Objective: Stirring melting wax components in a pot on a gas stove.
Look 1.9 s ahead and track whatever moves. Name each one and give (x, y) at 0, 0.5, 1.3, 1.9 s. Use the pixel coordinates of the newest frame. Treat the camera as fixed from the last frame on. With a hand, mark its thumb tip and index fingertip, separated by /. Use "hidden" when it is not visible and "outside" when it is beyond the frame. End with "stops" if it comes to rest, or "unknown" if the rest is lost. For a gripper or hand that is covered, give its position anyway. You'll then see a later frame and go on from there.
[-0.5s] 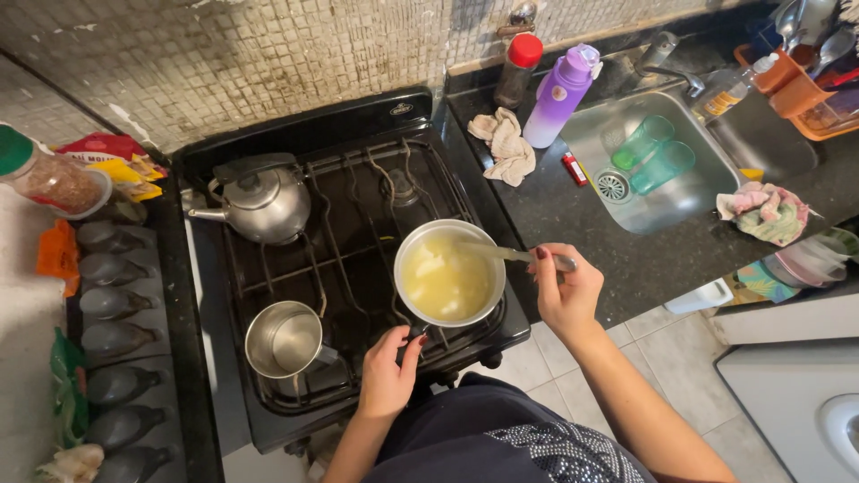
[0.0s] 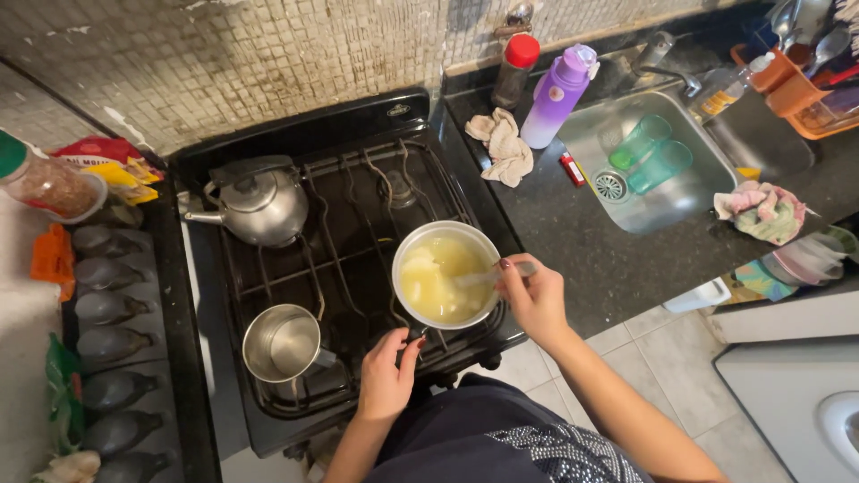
metal table knife: (493, 275) (489, 292) (501, 263) (505, 282)
right hand: (506, 263)/(499, 269) (500, 289)/(496, 287) (508, 271)/(506, 269) (524, 272)/(516, 275)

